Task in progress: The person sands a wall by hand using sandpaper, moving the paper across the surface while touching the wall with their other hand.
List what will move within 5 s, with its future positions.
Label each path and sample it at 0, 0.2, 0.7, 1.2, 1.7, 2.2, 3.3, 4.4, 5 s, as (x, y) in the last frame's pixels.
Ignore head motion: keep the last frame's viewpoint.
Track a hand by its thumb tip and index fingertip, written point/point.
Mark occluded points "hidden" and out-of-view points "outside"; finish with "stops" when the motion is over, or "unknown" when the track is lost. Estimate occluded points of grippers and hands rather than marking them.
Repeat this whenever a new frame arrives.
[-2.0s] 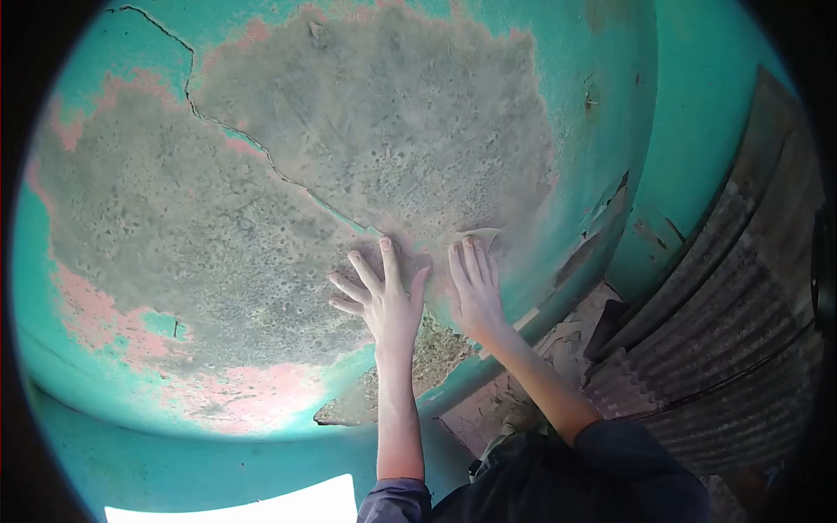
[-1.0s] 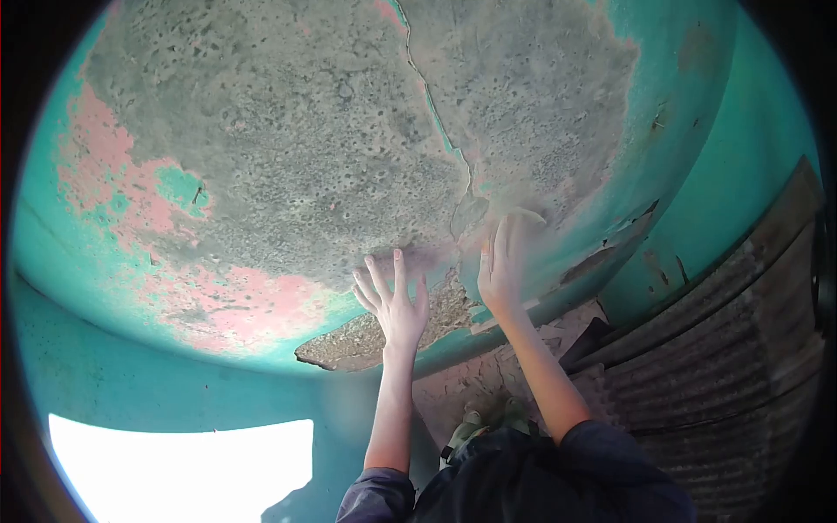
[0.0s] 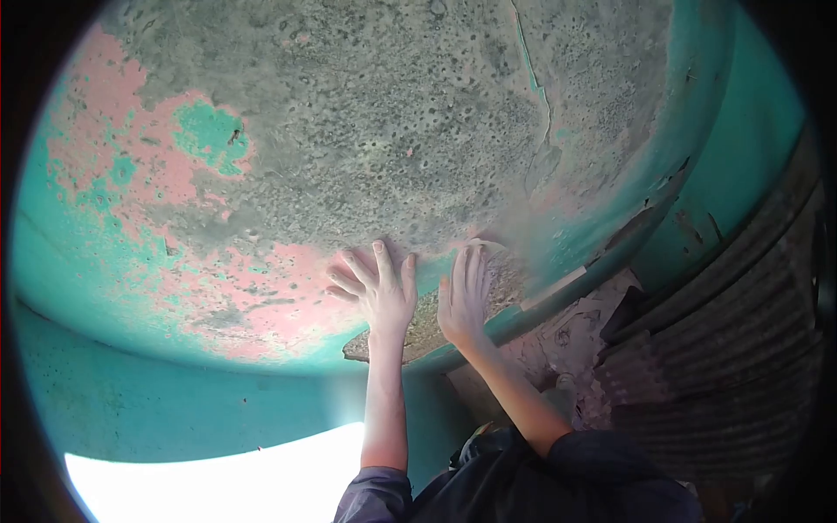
sheet of sandpaper: (481, 256) (502, 227) (486, 246) (485, 248) (489, 222) (449, 258) (381, 302) (437, 274) (372, 308)
right hand: (451, 275)/(473, 244) (464, 249)/(491, 219) (454, 270)/(472, 239) (454, 272)/(470, 239) (456, 255)/(465, 219) (471, 272)/(445, 249) (440, 203)/(397, 204) (435, 209)/(400, 211) (454, 190)/(417, 190)

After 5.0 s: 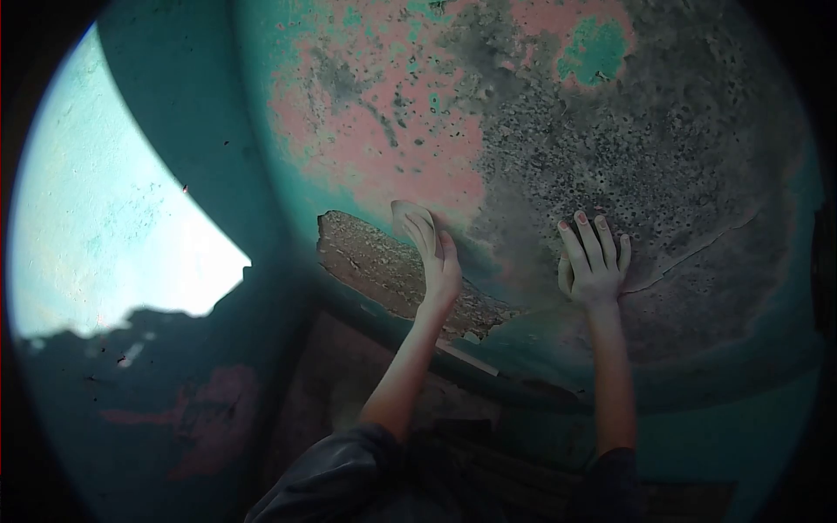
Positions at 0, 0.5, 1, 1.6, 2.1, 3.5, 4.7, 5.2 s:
sheet of sandpaper: (416, 224) (409, 216) (405, 213) (345, 177) (281, 149) (370, 201) hidden (363, 202)
left hand: (456, 238)/(422, 217) (445, 225)/(408, 206) (441, 229)/(407, 204) (370, 188)/(344, 168) (297, 149)/(299, 140) (400, 209)/(369, 193) unknown
right hand: (573, 250)/(564, 223) (573, 252)/(566, 225) (548, 238)/(543, 210) (466, 201)/(456, 172) (468, 195)/(460, 168) (540, 220)/(535, 191) unknown

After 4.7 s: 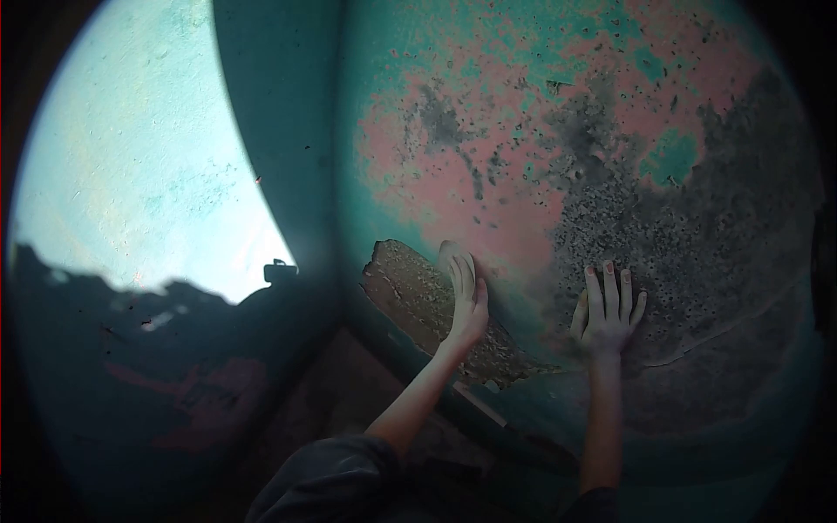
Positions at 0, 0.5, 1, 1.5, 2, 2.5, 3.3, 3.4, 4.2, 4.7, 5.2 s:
sheet of sandpaper: hidden (432, 241) (391, 211) (380, 201) (417, 172) (405, 74) (447, 136) (444, 116) (433, 115) (437, 102) (478, 110)

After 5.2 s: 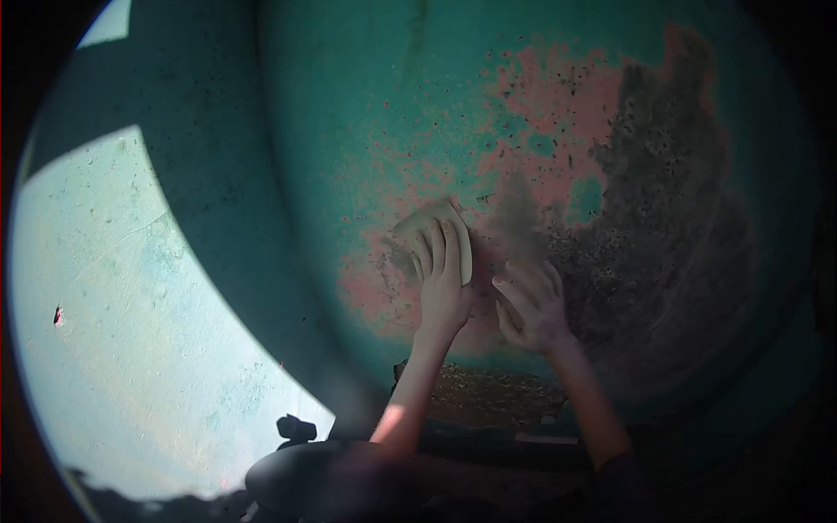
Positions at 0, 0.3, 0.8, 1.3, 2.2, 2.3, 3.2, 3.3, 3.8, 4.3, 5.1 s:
sheet of sandpaper: (434, 242) (446, 216) (527, 254) (618, 279) (671, 169) (670, 167) (657, 112) (658, 114) (659, 136) (675, 109) (697, 85)
left hand: (469, 274)/(451, 229) (481, 247)/(461, 194) (523, 288)/(538, 242) (578, 296)/(594, 250) (589, 234)/(596, 211) (588, 232)/(596, 211) (571, 228)/(573, 188) (568, 228)/(571, 188) (566, 228)/(572, 189) (569, 230)/(572, 190) (638, 212)/(643, 168)
right hand: (507, 308)/(496, 286) (511, 308)/(497, 277) (541, 293)/(541, 248) (603, 314)/(615, 272) (646, 197)/(654, 150) (638, 195)/(648, 149) (632, 140)/(636, 91) (627, 147)/(636, 97) (631, 157)/(641, 109) (651, 130)/(656, 84) (678, 111)/(677, 63)

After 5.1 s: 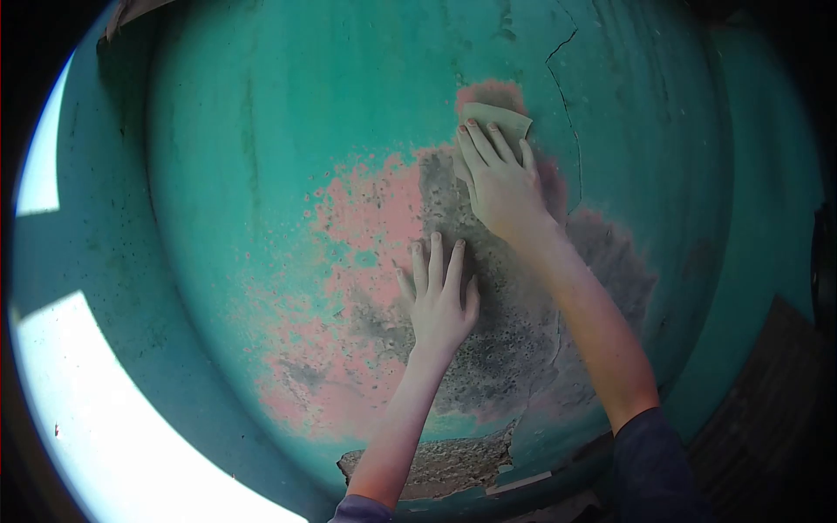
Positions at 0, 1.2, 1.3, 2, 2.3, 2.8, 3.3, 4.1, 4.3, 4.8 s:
sheet of sandpaper: (493, 141) (491, 168) (488, 139) (484, 144) (510, 168) (540, 149) (544, 187) (544, 179) (545, 173) (528, 289)
left hand: (469, 282)/(458, 244) (457, 294)/(455, 260) (458, 294)/(456, 260) (459, 297)/(458, 261) (458, 294)/(459, 262) (506, 293)/(502, 260) (504, 293)/(500, 260) unknown
right hand: (480, 175)/(467, 131) (476, 195)/(467, 154) (473, 169)/(464, 128) (470, 181)/(460, 136) (493, 196)/(489, 151) (529, 178)/(520, 137) (535, 207)/(526, 169) (533, 205)/(524, 168) (535, 202)/(524, 160) (519, 308)/(510, 272)

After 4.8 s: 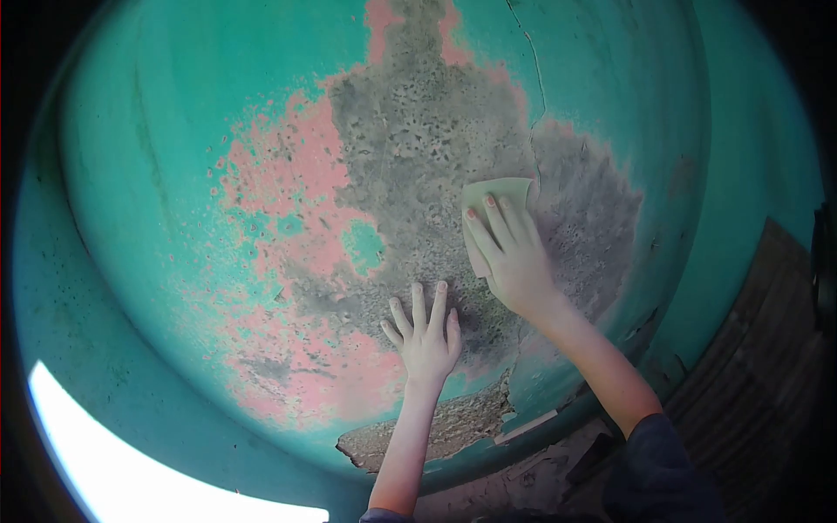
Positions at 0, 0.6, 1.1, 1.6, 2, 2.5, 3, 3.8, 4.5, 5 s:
sheet of sandpaper: (496, 224) (482, 228) (457, 243) (447, 335) (424, 348) (365, 306) (375, 326) (419, 326) (458, 368) (499, 319)
right hand: (489, 248)/(470, 207) (480, 264)/(464, 217) (451, 275)/(436, 227) (439, 349)/(429, 314) (413, 363)/(404, 330) (362, 338)/(342, 297) (362, 355)/(347, 311) (409, 356)/(401, 318) (440, 386)/(444, 358) (467, 341)/(483, 309)

